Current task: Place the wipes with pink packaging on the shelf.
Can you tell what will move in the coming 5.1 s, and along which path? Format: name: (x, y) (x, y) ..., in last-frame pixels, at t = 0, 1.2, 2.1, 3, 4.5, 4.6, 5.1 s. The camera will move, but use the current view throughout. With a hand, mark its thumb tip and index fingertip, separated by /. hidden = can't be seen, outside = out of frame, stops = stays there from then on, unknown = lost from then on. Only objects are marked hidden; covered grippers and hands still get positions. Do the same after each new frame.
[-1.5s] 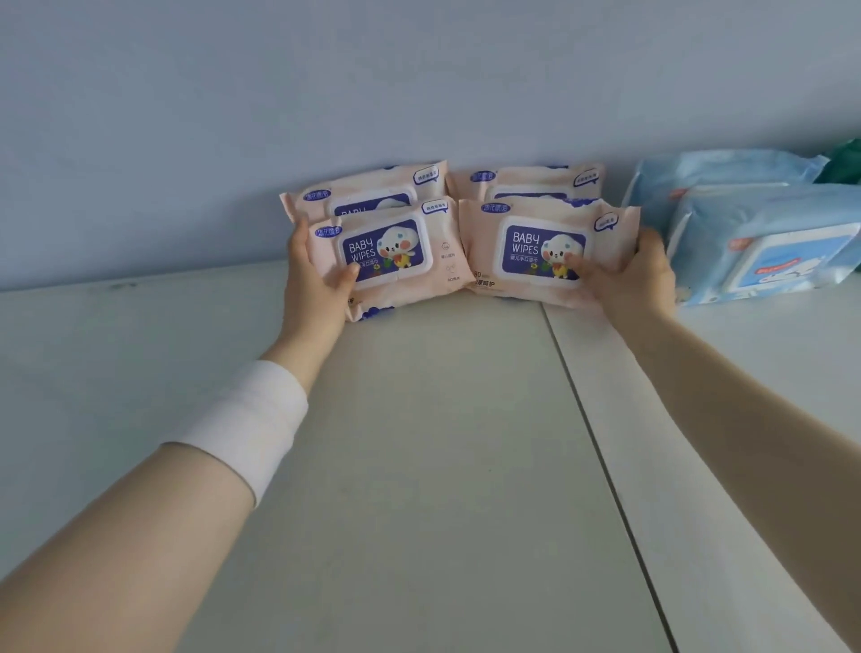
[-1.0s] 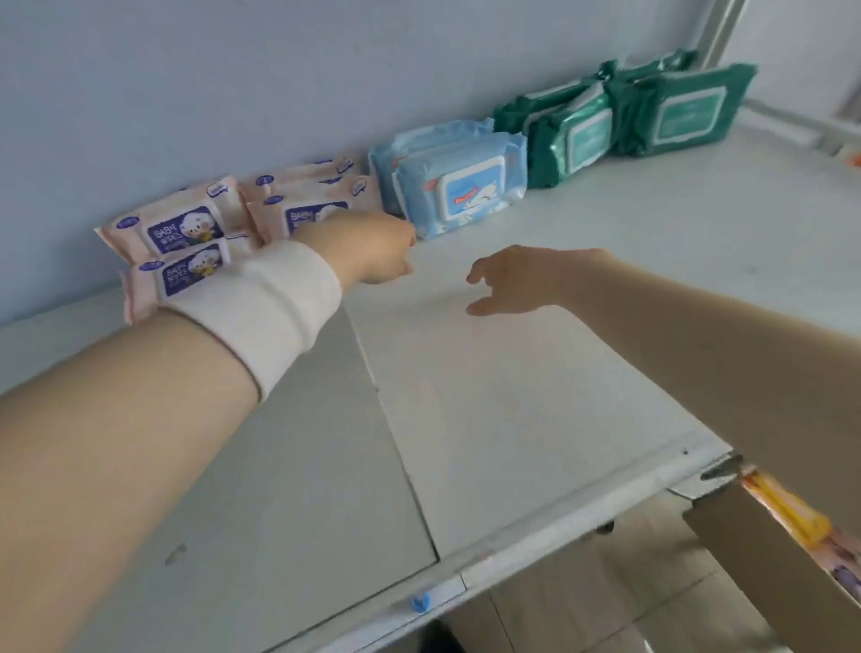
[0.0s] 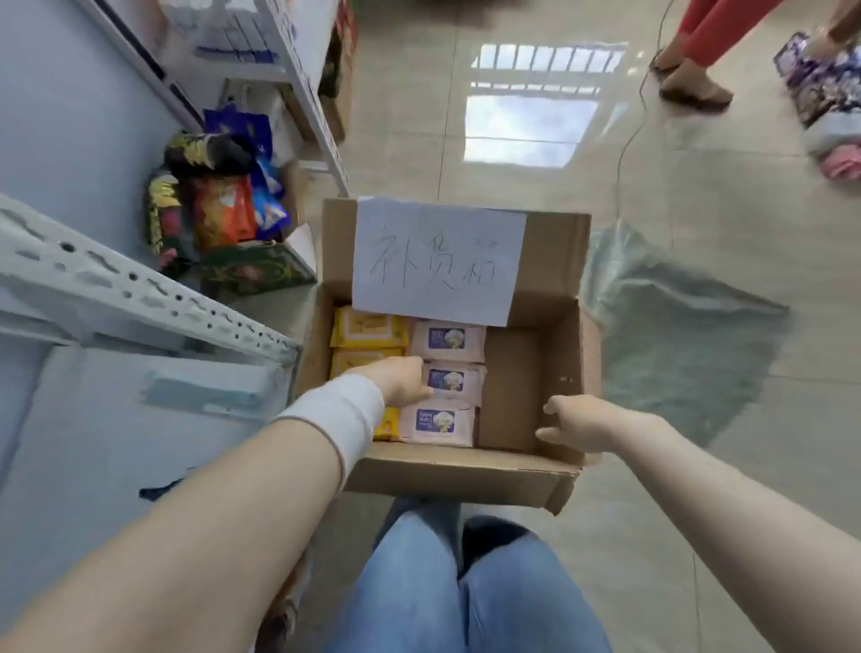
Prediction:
pink baby wipes pack: (448, 339) (476, 343) (453, 345) hidden hidden hidden hidden
pink baby wipes pack: (451, 382) (452, 381) (470, 384) outside hidden hidden hidden
left hand: (432, 388)/(417, 372) (463, 340)/(445, 337) (441, 341)/(431, 335) unknown
right hand: (533, 432)/(548, 410) (458, 381)/(464, 390) (468, 382)/(479, 389) outside unknown

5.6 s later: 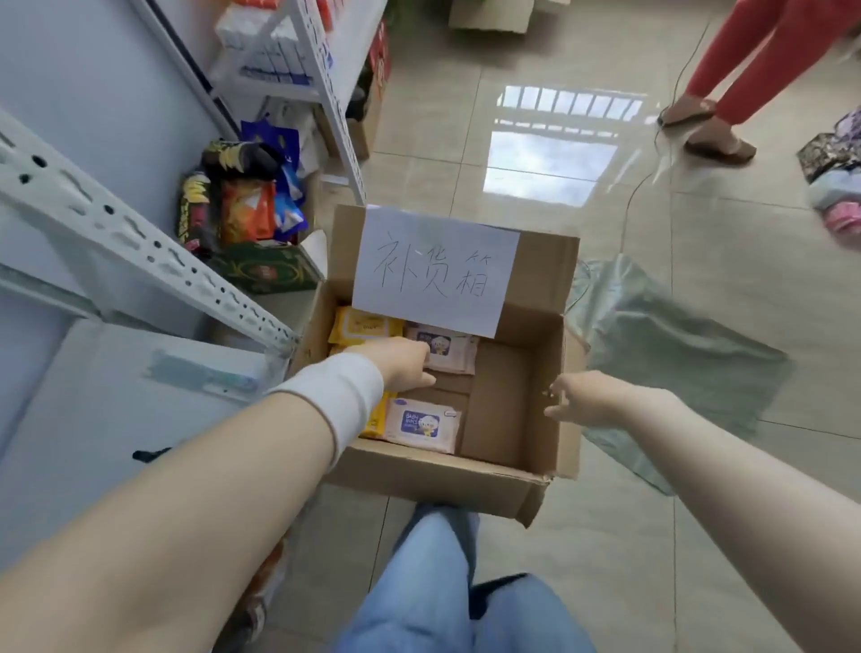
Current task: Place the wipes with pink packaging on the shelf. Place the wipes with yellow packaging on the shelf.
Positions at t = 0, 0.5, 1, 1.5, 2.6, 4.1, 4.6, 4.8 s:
left hand: (435, 374)/(424, 355) (423, 390)/(416, 383) (372, 326)/(339, 319) (368, 318)/(350, 319) unknown
right hand: (541, 406)/(553, 383) (454, 400)/(465, 394) (368, 368)/(383, 377) (356, 360)/(367, 369) unknown

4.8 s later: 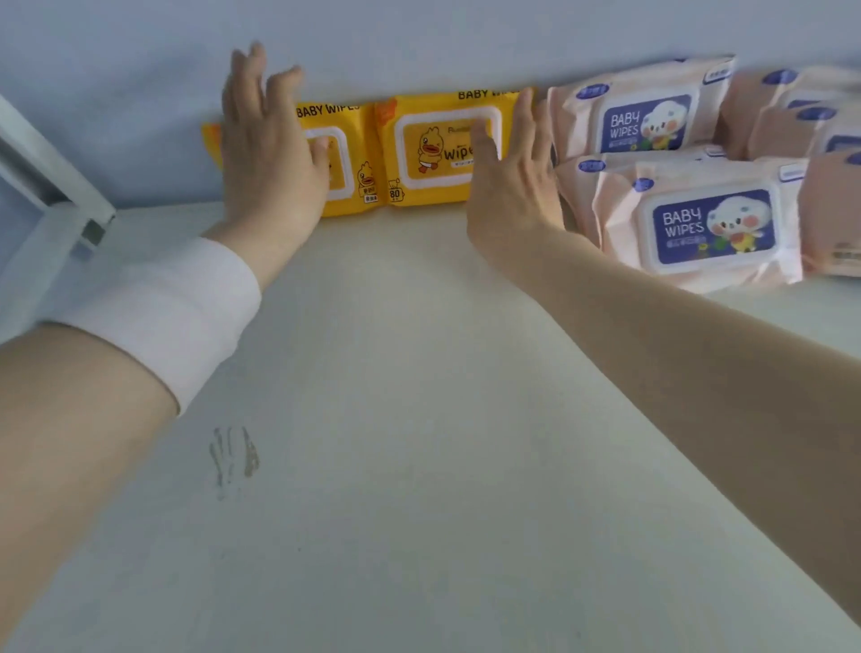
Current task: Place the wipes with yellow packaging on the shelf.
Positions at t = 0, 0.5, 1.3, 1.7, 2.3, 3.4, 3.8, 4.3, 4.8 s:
yellow duck wipes pack: hidden hidden outside outside outside outside outside (340, 352) (303, 203)
yellow duck wipes pack: outside outside outside outside outside hidden outside (637, 296) (452, 199)
left hand: (316, 135)/(292, 67) outside outside outside outside unknown
right hand: (494, 180)/(488, 113) outside outside outside outside unknown

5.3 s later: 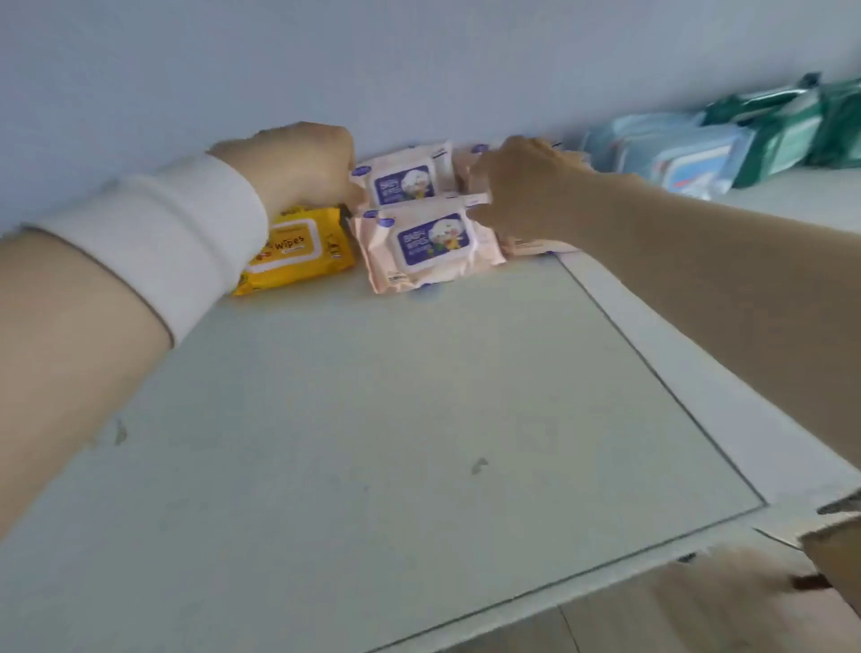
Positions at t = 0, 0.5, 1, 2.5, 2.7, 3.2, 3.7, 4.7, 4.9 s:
yellow duck wipes pack: hidden outside outside outside outside outside outside (142, 302) (156, 304)
yellow duck wipes pack: outside outside outside outside outside outside outside (300, 281) (296, 278)
left hand: (366, 203)/(337, 178) outside outside outside outside outside outside/(828, 407) (132, 279)/(139, 284) (146, 286)/(111, 289)
right hand: (472, 203)/(480, 171) outside outside outside outside outside outside (307, 279)/(330, 243) (308, 287)/(333, 237)

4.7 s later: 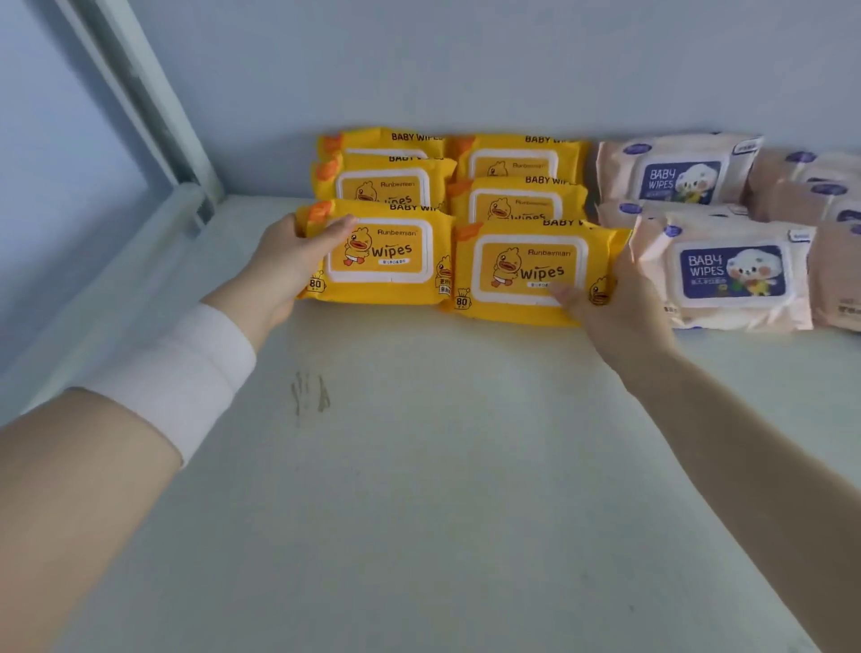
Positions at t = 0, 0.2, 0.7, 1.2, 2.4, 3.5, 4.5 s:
yellow duck wipes pack: (378, 254) (379, 255) (440, 253) stops
left hand: (355, 215)/(352, 220) (358, 224)/(315, 213) outside unknown
right hand: (551, 275)/(584, 236) (541, 283)/(590, 229) outside unknown

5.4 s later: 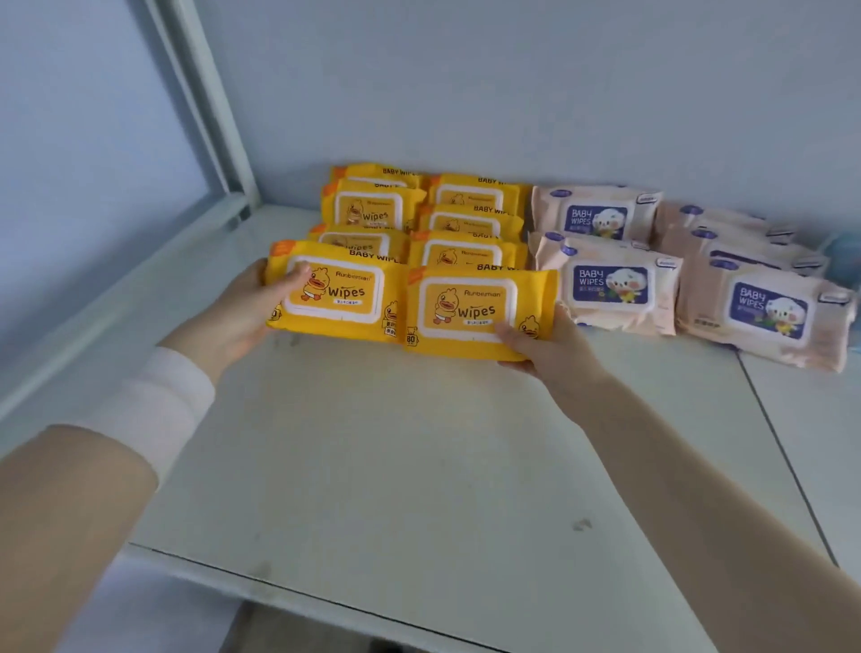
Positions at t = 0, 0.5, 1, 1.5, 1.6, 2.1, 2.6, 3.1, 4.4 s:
yellow duck wipes pack: (478, 312) (456, 302) hidden hidden hidden hidden hidden hidden hidden
left hand: (310, 265)/(317, 264) (379, 287)/(360, 231) outside outside outside outside outside outside outside
right hand: (493, 323)/(508, 295) (495, 333)/(545, 308) outside unknown

